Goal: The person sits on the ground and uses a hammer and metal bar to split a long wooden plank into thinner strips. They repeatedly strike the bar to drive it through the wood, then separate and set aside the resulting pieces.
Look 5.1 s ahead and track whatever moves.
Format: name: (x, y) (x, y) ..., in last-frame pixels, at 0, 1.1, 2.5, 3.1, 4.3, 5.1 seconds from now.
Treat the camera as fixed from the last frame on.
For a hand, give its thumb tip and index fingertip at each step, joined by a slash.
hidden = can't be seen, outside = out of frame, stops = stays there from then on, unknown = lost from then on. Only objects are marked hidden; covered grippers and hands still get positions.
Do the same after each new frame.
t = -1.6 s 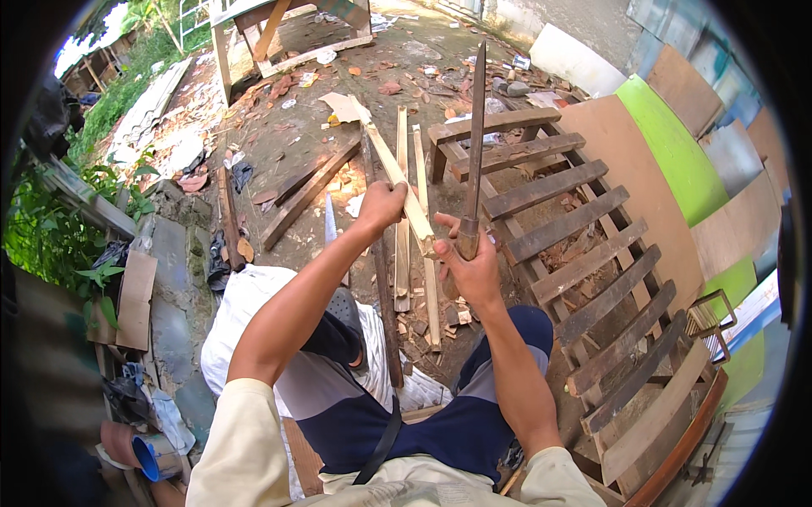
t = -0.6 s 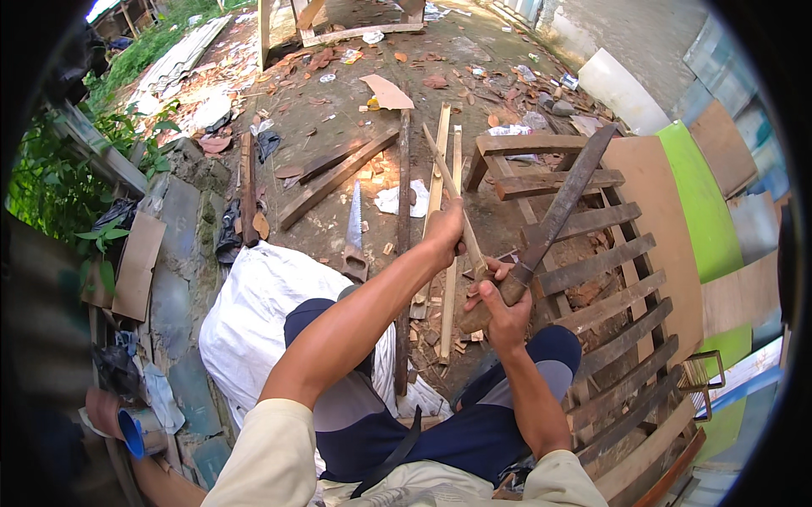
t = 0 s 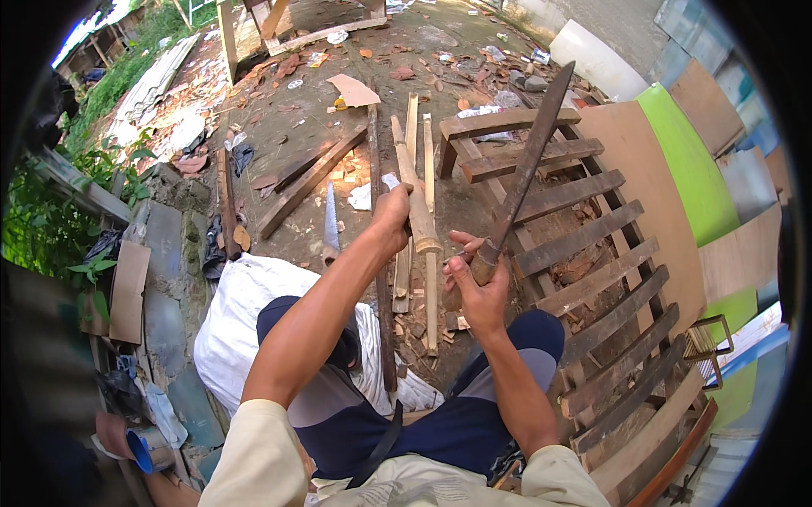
long split bamboo strip: (410, 177) (416, 195) (414, 196) (417, 190) (417, 186) (383, 181)
machete with wooden handle: (523, 175) (518, 191) (507, 182) (520, 183) (492, 177) (494, 212)
left hand: (409, 186)/(424, 192) (418, 231)/(420, 239) (413, 229)/(423, 257) (425, 221)/(429, 230) (440, 225)/(436, 231) (375, 169)/(403, 179)
right hand: (451, 259)/(465, 250) (434, 274)/(456, 259) (437, 271)/(451, 261) (457, 266)/(463, 259) (447, 265)/(456, 263) (457, 310)/(472, 293)

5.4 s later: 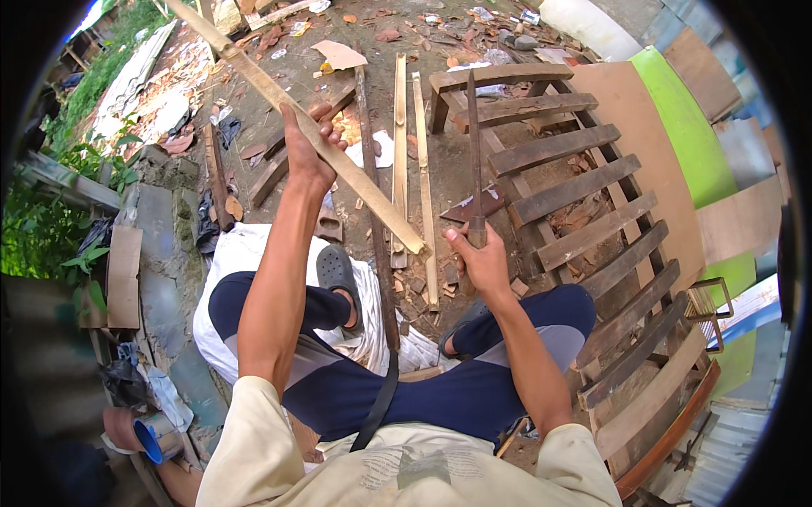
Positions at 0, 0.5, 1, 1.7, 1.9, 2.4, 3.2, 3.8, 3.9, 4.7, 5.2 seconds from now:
long split bamboo strip: (292, 114) (210, 184) (190, 170) (235, 213) (247, 207) (250, 200) (259, 193) (269, 178) (274, 177) stops
machete with wooden handle: (476, 167) (398, 193) (381, 178) (413, 197) (397, 226) (392, 239) (384, 243) (387, 228) (385, 203) (385, 237) (385, 239)
left hand: (281, 104)/(329, 110) (277, 201)/(311, 209) (218, 227)/(284, 180) (259, 188)/(273, 213) (274, 189)/(286, 212) (275, 179)/(289, 204) (287, 174)/(297, 196) (305, 165)/(314, 185) (310, 164)/(318, 184) stops
right hand: (450, 234)/(461, 235) (397, 246)/(408, 232) (379, 249)/(388, 242) (406, 236)/(417, 238) (392, 256)/(404, 258) (394, 267)/(400, 267) (396, 278)/(400, 279) (390, 254)/(395, 259) (388, 237)/(392, 244) (393, 275)/(399, 277) (394, 283)/(400, 285)

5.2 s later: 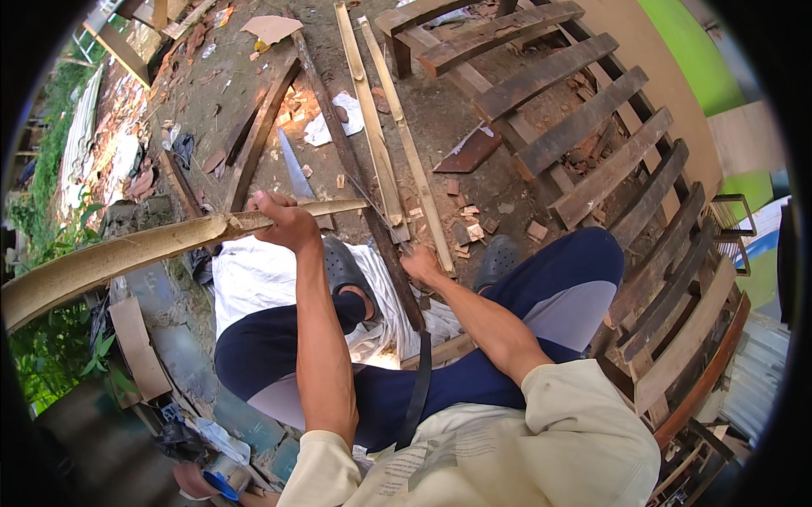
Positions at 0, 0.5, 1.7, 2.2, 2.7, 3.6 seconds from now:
right hand: (400, 258)/(408, 258) (392, 254)/(399, 251) (392, 256)/(398, 256) (393, 263)/(396, 270) (405, 264)/(415, 267) (393, 256)/(398, 251)

